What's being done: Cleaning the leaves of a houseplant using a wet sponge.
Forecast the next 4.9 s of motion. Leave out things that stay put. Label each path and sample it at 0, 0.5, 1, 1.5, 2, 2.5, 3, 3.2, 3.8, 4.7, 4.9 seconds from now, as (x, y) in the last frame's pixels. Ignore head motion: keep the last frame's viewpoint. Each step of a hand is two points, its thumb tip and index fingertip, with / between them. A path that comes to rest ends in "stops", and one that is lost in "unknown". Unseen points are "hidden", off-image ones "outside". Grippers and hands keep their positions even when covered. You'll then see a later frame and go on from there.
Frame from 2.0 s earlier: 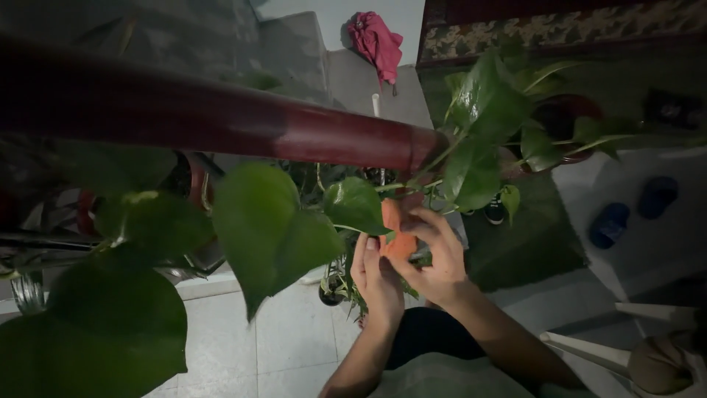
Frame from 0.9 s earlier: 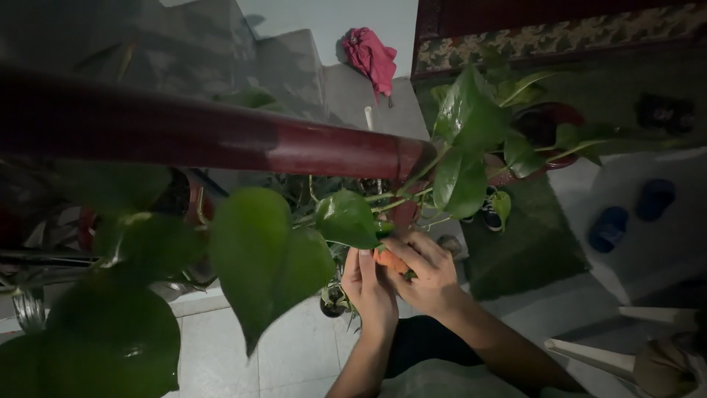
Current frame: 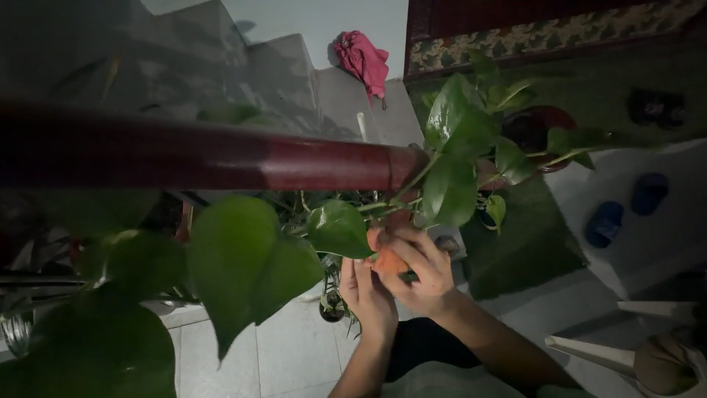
orange sponge: (386, 254) (383, 256) (387, 270) (392, 262) (401, 250) (401, 242) (419, 265) (439, 264) (480, 258) (467, 248) (464, 246)
left hand: (363, 259)/(367, 242) (359, 261)/(366, 243) (361, 261)/(364, 249) (362, 263)/(367, 243) (353, 260)/(355, 246) (357, 261)/(358, 250) (331, 281)/(332, 252) (366, 287)/(383, 273) (440, 255)/(434, 258) (442, 228)/(439, 213) (435, 233)/(433, 227)
right hand: (388, 261)/(387, 233) (390, 253)/(385, 237) (389, 267)/(386, 244) (388, 262)/(390, 238) (405, 259)/(407, 239) (406, 250)/(410, 233) (426, 280)/(428, 253) (443, 276)/(444, 251) (488, 248)/(477, 252) (472, 239)/(474, 214) (468, 243)/(470, 218)

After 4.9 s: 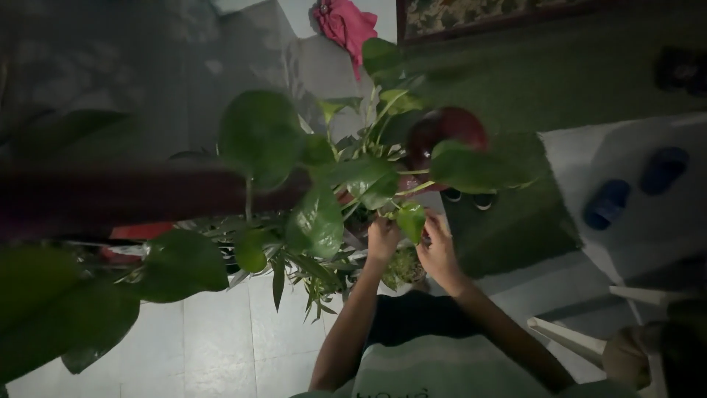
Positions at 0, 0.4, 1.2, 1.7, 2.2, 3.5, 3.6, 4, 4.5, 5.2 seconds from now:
orange sponge: (411, 240) (405, 235) (436, 227) (452, 223) (435, 264) (490, 233) (493, 232) (489, 227) (485, 221) (442, 160)
left hand: (395, 221)/(395, 215) (389, 218)/(399, 224) (377, 259)/(384, 216) (379, 224)/(378, 213) (389, 268)/(389, 256) (439, 242)/(442, 238) (443, 246)/(444, 241) (412, 302)/(406, 304) (447, 357)/(442, 359) (491, 204)/(475, 200)
right hand: (419, 236)/(421, 211) (407, 241)/(415, 211) (433, 219)/(437, 209) (447, 228)/(451, 217) (438, 260)/(434, 261) (463, 239)/(464, 247) (484, 236)/(486, 241) (520, 260)/(522, 264) (479, 223)/(479, 223) (450, 162)/(438, 161)

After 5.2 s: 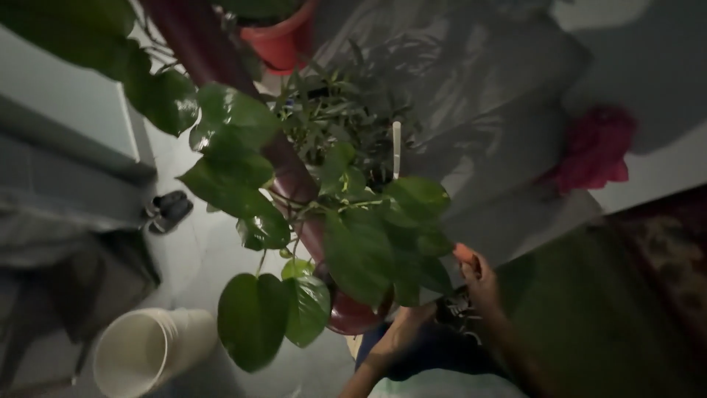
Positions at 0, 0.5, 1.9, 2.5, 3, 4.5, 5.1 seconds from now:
orange sponge: (465, 255) (455, 226) (414, 282) (416, 277) hidden (413, 283) (430, 234)
left hand: (427, 315)/(428, 299) (390, 280)/(394, 268) (400, 292)/(409, 282) (401, 284)/(413, 272) (403, 291)/(419, 278) (394, 281)/(404, 270) (409, 301)/(417, 308)
right hand: (465, 264)/(463, 251) (462, 240)/(458, 223) (411, 297)/(410, 266) (415, 297)/(411, 263) (419, 305)/(415, 268) (415, 287)/(401, 268) (434, 252)/(427, 220)

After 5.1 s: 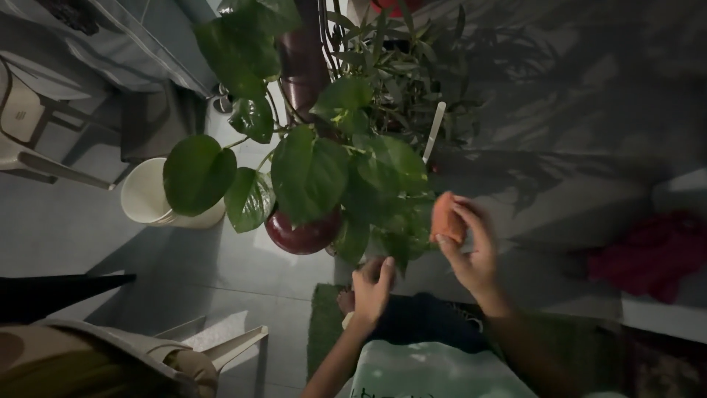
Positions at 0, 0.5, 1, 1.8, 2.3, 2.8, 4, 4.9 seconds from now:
orange sponge: (446, 219) (415, 230) (414, 234) (420, 245) (414, 234) (415, 239) (426, 224) (398, 222)
left hand: (389, 260)/(391, 270) (390, 243)/(402, 246) (396, 246)/(403, 244) (389, 246)/(394, 242) (393, 240)/(396, 237) (384, 238)/(390, 235) (398, 236)/(397, 229) (387, 230)/(397, 222)
right hand: (439, 235)/(453, 206) (409, 238)/(414, 212) (406, 243)/(412, 216) (418, 249)/(417, 230) (406, 242)/(412, 216) (412, 245)/(410, 226) (429, 217)/(423, 215) (393, 230)/(399, 210)

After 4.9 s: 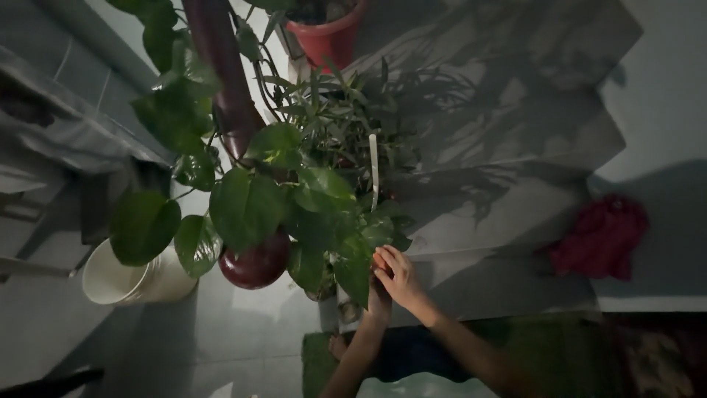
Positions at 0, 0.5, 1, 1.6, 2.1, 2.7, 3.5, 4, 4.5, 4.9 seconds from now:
orange sponge: (380, 260) (384, 254) (383, 259) (381, 256) (379, 255) (384, 256) (390, 244) (379, 244) stops
left hand: (371, 268)/(380, 257) (361, 288)/(375, 265) (367, 258)/(372, 252) (366, 257)/(372, 251) (362, 254)/(368, 250) (362, 250)/(372, 248) (356, 247)/(360, 240) (355, 247)/(361, 243) (354, 251)/(361, 245) (347, 248)/(356, 244)
right hand: (377, 269)/(379, 247) (383, 264)/(380, 242) (377, 270)/(382, 252) (375, 260)/(381, 242) (379, 265)/(379, 247) (381, 267)/(385, 244) (382, 252)/(392, 232) (372, 251)/(374, 229) (370, 256)/(367, 230) (367, 258)/(371, 240)

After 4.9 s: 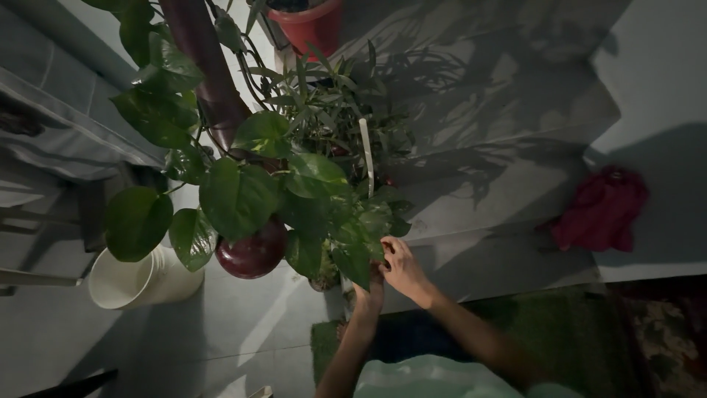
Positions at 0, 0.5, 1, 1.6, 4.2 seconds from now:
left hand: (359, 257)/(367, 253) (362, 256)/(366, 250) (371, 264)/(377, 258) (371, 266)/(374, 257) (362, 246)/(369, 256)

